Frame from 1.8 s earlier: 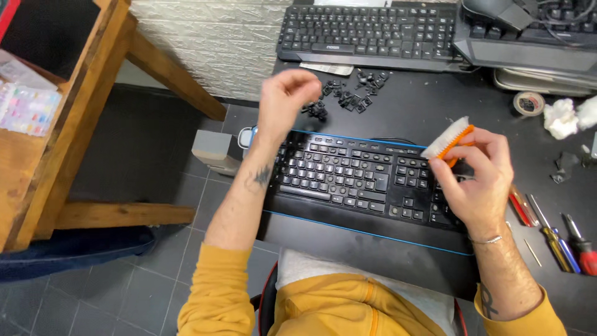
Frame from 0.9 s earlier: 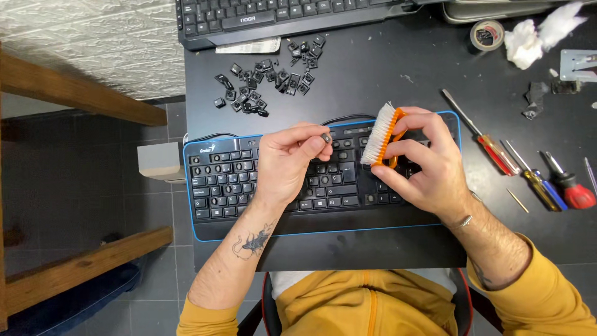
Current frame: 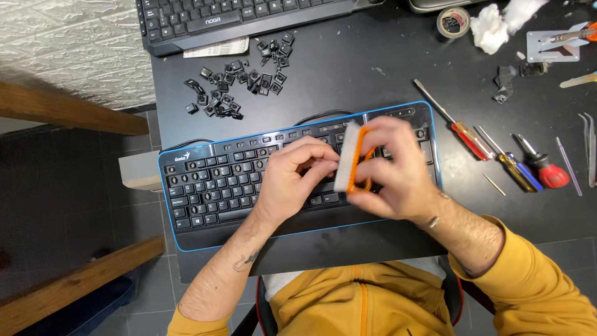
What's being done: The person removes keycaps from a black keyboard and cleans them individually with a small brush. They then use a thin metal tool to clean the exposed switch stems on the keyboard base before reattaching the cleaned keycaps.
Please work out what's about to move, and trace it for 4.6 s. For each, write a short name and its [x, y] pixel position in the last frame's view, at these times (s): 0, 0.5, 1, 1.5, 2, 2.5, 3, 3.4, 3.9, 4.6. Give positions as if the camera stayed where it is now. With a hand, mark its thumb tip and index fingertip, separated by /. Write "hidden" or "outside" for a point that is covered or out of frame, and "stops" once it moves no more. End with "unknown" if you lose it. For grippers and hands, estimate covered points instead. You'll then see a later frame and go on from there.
orange brush with white bristles: [352, 158] [342, 182] [353, 149] [339, 184] [338, 171] [363, 152] [366, 148] [364, 147] [365, 146] [368, 141]
left hand: [336, 162]/[338, 157] [331, 155]/[332, 154] [334, 159]/[336, 156] [332, 158]/[333, 157] [329, 157]/[330, 156] [323, 157]/[326, 140] [328, 163]/[326, 142] [330, 164]/[325, 142] [323, 154]/[319, 134] [249, 133]/[254, 128]
right hand: [344, 198]/[356, 176] [332, 225]/[346, 199] [338, 174]/[358, 167] [328, 226]/[344, 201] [326, 210]/[344, 185] [355, 166]/[374, 158] [356, 166]/[375, 157] [357, 168]/[375, 158] [358, 166]/[377, 157] [362, 156]/[379, 145]

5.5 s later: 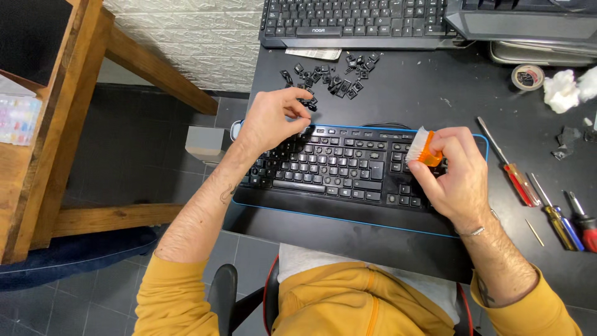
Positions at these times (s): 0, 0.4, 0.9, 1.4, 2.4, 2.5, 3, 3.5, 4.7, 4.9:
orange brush with white bristles: [424, 148] [424, 149] [424, 147] [423, 147] [422, 147] [422, 147] [426, 147] [428, 146] [412, 147] [403, 162]
black keycap: [306, 126] [320, 129] hidden hidden hidden hidden hidden hidden hidden hidden
left hand: [304, 121]/[312, 101] [315, 127]/[325, 115] [317, 126]/[323, 123] [314, 125]/[322, 124] [321, 132]/[325, 126] [324, 134]/[326, 125] [312, 101]/[315, 87] [325, 82]/[330, 76] [392, 150]/[398, 145] [390, 151]/[395, 147]
right hand: [415, 159]/[433, 155] [413, 160]/[431, 155] [413, 160]/[433, 154] [412, 159]/[432, 154] [411, 159]/[431, 153] [410, 159]/[431, 154] [410, 158]/[435, 156] [412, 157]/[436, 156] [393, 166]/[412, 164] [386, 192]/[400, 178]

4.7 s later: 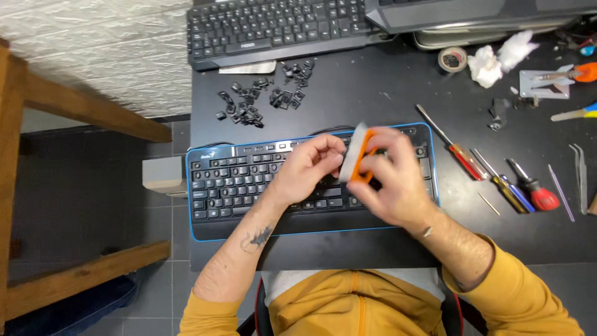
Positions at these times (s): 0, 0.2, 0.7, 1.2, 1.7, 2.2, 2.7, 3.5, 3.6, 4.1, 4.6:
orange brush with white bristles: [357, 154] [352, 171] [376, 158] [389, 149] [352, 173] [355, 176] [360, 156] [352, 191] [355, 182] [362, 197] [364, 182]
black keycap: hidden hidden [337, 165] [357, 172] [348, 162] [339, 151] [342, 152] [337, 147] [338, 148] [339, 150] [345, 154]
left hand: [342, 157]/[347, 151] [339, 160]/[344, 154] [336, 165]/[346, 165] [352, 175]/[360, 169] [341, 160]/[347, 157] [336, 154]/[340, 150] [337, 154]/[343, 140] [334, 151]/[334, 139] [336, 152]/[336, 141] [334, 153]/[336, 143] [340, 157]/[339, 147]
right hand: [344, 176]/[361, 170] [341, 205]/[353, 186] [359, 192]/[378, 176] [370, 178]/[391, 168] [339, 197]/[356, 188] [348, 207]/[361, 191] [347, 182]/[362, 171] [350, 226]/[358, 206] [351, 218]/[361, 197] [366, 233]/[370, 210] [360, 215]/[371, 195]

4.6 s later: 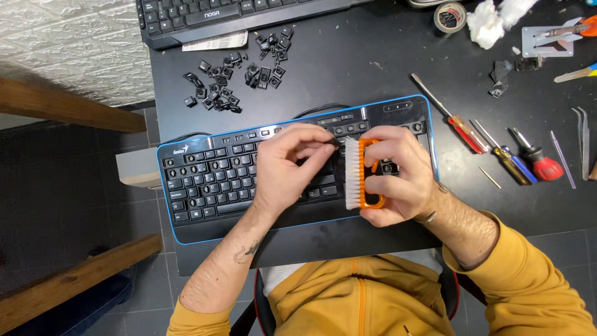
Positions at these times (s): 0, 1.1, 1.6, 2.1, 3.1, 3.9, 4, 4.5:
orange brush with white bristles: [360, 174] [350, 154] [361, 131] [348, 151] [366, 114] [366, 115] [364, 115] [359, 121]
black keycap: [336, 142] hidden [323, 138] [324, 140] [324, 144] [311, 205] [290, 227] [152, 206]
left hand: [331, 146]/[328, 134] [336, 150]/[337, 140] [322, 143]/[318, 133] [336, 149]/[337, 135] [320, 140]/[327, 130] [321, 213]/[318, 192] [305, 232]/[304, 220] [173, 199]/[164, 189]
right hand: [358, 213]/[369, 187] [336, 190]/[354, 173] [348, 153]/[366, 149] [333, 186]/[351, 169] [345, 137]/[367, 133] [357, 131]/[368, 131] [356, 134]/[368, 131] [357, 134]/[364, 136]

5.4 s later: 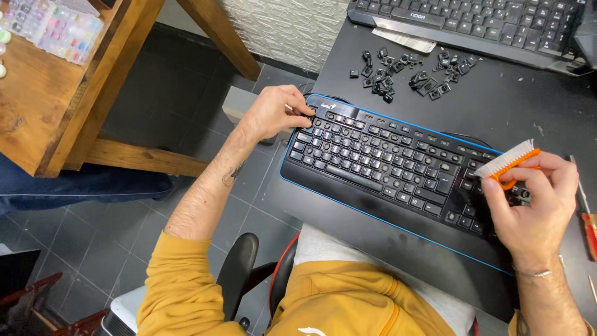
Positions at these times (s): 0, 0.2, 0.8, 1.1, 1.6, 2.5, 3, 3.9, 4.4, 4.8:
orange brush with white bristles: [508, 162] [505, 163] [507, 163] [506, 164] [505, 163] [512, 160] [519, 161] [521, 179] [493, 187] [508, 175]
black keycap: [312, 113] [310, 114] [312, 111] [313, 111] [312, 110] [320, 104] stops
black keycap: hidden hidden hidden hidden hidden hidden hidden [480, 144] [469, 159] [476, 170]
left hand: [312, 123]/[314, 114] [312, 126]/[314, 115] [313, 123]/[315, 113] [312, 124]/[314, 115] [313, 124]/[313, 114] [308, 113]/[303, 90] [339, 75]/[340, 67] [472, 148]/[480, 136] [464, 159]/[470, 149] [469, 171]/[475, 164]
right hand: [492, 175]/[504, 178] [489, 176]/[503, 180] [489, 176]/[502, 182] [487, 178]/[503, 181] [487, 178]/[502, 181] [493, 174]/[508, 181] [499, 176]/[515, 177] [507, 206]/[515, 196] [479, 216]/[490, 203] [481, 189]/[500, 193]

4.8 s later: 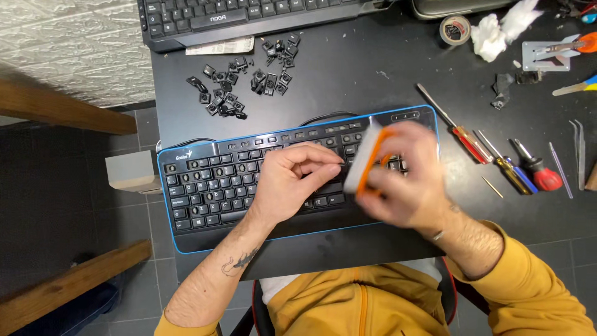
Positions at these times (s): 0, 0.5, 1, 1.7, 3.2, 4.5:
orange brush with white bristles: [368, 161] [381, 179] [364, 182] [386, 193] [377, 146] [359, 170]
left hand: [337, 170]/[339, 160] [335, 171]/[336, 160] [351, 183]/[350, 178] [339, 177]/[338, 165] [332, 167]/[330, 152] [338, 170]/[338, 157]
right hand: [353, 187]/[370, 179] [379, 220]/[387, 195] [358, 222]/[373, 199] [408, 239]/[395, 204] [374, 165]/[386, 161] [352, 197]/[365, 185]

